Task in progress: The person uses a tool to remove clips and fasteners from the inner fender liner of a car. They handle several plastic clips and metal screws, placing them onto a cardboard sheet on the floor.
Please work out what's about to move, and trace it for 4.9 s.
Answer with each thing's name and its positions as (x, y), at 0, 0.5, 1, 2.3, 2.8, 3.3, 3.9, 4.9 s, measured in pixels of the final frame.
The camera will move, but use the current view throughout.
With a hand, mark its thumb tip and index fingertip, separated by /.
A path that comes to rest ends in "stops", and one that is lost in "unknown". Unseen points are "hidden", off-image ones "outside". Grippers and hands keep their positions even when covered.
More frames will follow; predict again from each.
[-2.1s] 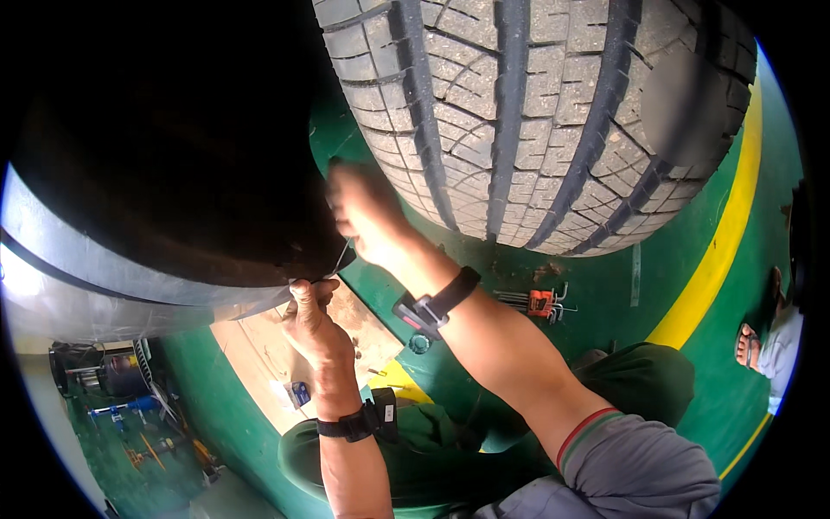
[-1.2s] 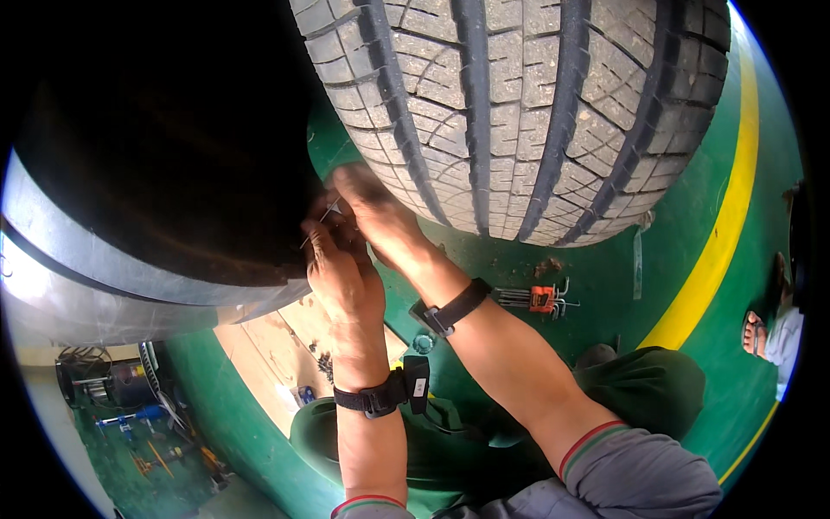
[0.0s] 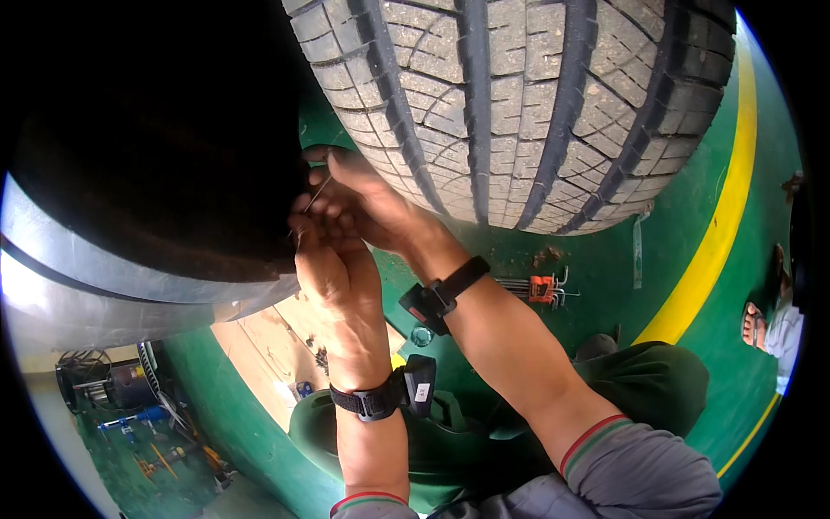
silver L-shaped hex key: (313, 202) (305, 200) (311, 195) (301, 213) (309, 220) (310, 214) (305, 213) (313, 215)
left hand: (286, 217)/(303, 196) (289, 218)/(301, 197) (289, 216)/(297, 202) (301, 273)/(326, 283) stops
right hand: (329, 162)/(310, 167) (323, 161)/(321, 174) (348, 159)/(311, 168) (310, 156)/(303, 181) (328, 176)/(321, 187) (340, 162)/(318, 177) (319, 164)/(317, 196) (357, 172)/(338, 197)

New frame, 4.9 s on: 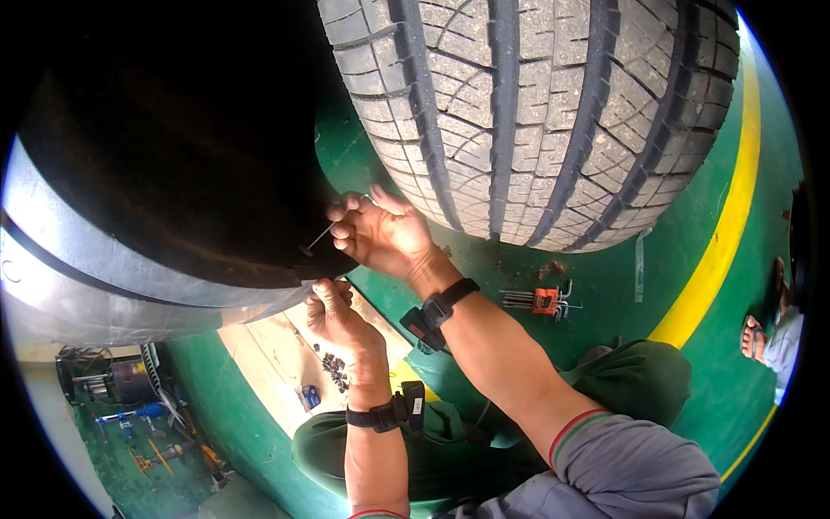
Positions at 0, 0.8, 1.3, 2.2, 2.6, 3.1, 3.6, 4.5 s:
right hand: (376, 185)/(357, 208) (336, 166)/(331, 207) (351, 175)/(331, 192) (352, 188)/(345, 203) (350, 184)/(329, 206) (350, 187)/(325, 183) (376, 186)/(342, 201) (353, 192)/(346, 197)

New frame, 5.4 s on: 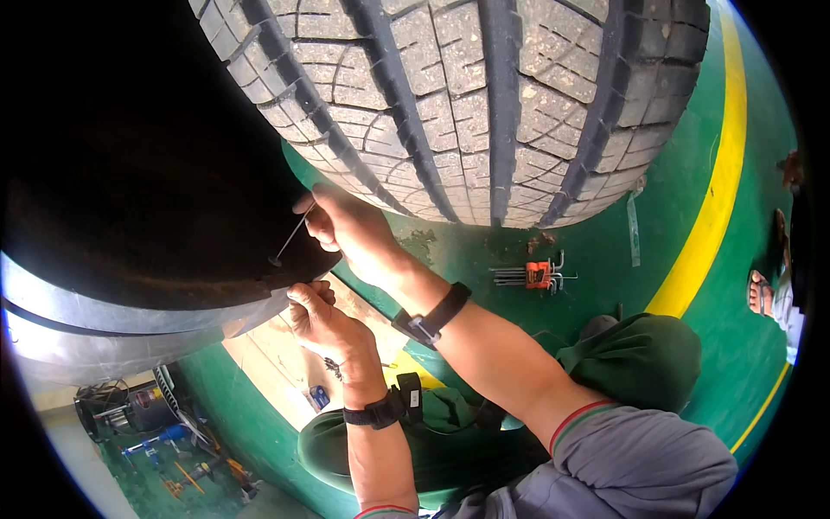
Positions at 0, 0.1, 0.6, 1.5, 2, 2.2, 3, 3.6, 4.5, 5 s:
silver L-shaped hex key: (297, 228) (298, 227) (303, 224) (312, 225) (344, 255) (314, 234) (288, 240) stops
right hand: (317, 188)/(306, 211) (319, 187)/(303, 211) (329, 196)/(314, 212) (315, 188)/(319, 191) (300, 204)/(313, 233) (305, 223)/(311, 230) (292, 247)/(291, 242) (292, 248)/(284, 244) (295, 247)/(292, 248) (297, 246)/(292, 249)

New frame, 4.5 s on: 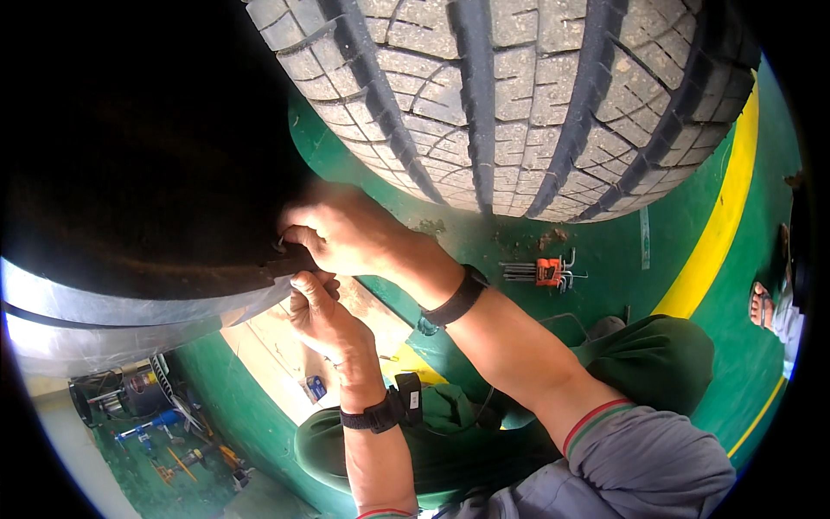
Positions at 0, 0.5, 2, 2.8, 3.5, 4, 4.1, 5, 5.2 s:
silver L-shaped hex key: (288, 227) (287, 227) (283, 258) (248, 228) (286, 185) (269, 200) (265, 203) (258, 207) (259, 207)
left hand: (295, 272)/(327, 285) (294, 272)/(326, 284) (294, 271)/(320, 267) (297, 274)/(331, 275) (297, 271)/(327, 278) (296, 271)/(328, 281) (294, 272)/(328, 285) stops
right hand: (298, 232)/(295, 234) (301, 231)/(295, 234) (293, 287)/(310, 258) (273, 235)/(321, 242) (299, 207)/(313, 219) (282, 233)/(287, 223) stops

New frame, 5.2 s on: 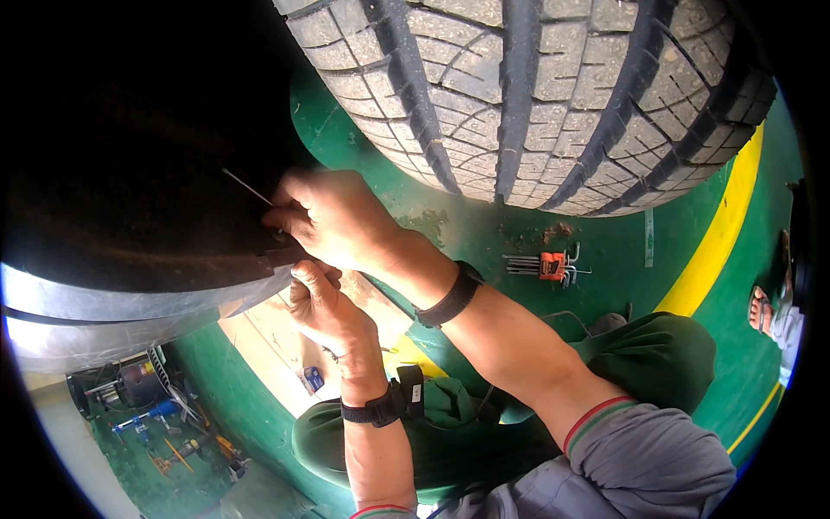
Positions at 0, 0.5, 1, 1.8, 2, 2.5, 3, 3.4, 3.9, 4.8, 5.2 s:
silver L-shaped hex key: (257, 195) (259, 219) (265, 199) (285, 211) (288, 216) (308, 231) (286, 299) (296, 206) (296, 221) (290, 221) (287, 221)
left hand: (295, 263)/(329, 281) (294, 260)/(330, 272) (295, 266)/(328, 271) (297, 261)/(331, 267) (299, 261)/(329, 262) (298, 260)/(328, 260) (305, 276)/(315, 267) (299, 261)/(331, 265) stops
right hand: (277, 220)/(287, 211) (280, 227)/(285, 224) (270, 220)/(257, 198) (290, 226)/(269, 206) (293, 224)/(279, 208) (321, 248)/(317, 223) (323, 304)/(320, 286) (319, 220)/(326, 217) (314, 214)/(313, 214) (299, 223)/(301, 216) (297, 221)/(295, 215)

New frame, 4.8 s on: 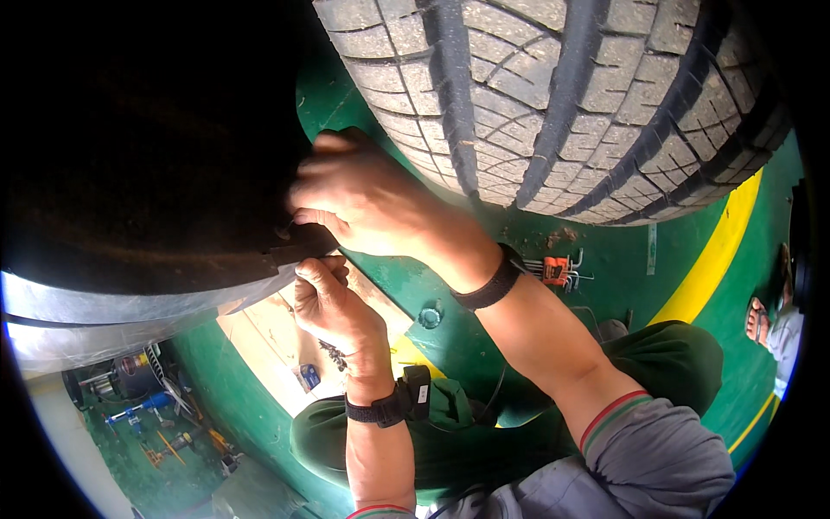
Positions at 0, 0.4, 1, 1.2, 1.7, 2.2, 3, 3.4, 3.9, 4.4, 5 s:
silver L-shaped hex key: (297, 217) (293, 216) (291, 218) (292, 219) (293, 215) (298, 214) (308, 211) (312, 206) (309, 206) (317, 200) (315, 210)
left hand: (298, 259)/(338, 267) (302, 258)/(338, 263) (302, 256)/(340, 263) (297, 260)/(339, 265) (295, 260)/(335, 268) (305, 257)/(324, 250) (294, 261)/(335, 271) stops
right hand: (306, 219)/(309, 212) (304, 216)/(302, 210) (306, 215)/(304, 215) (306, 216)/(303, 213) (306, 218)/(306, 213) (316, 228)/(309, 218) (333, 175)/(324, 194) (336, 167)/(315, 192) (330, 168)/(317, 194) (370, 153)/(329, 186) (342, 171)/(335, 189)

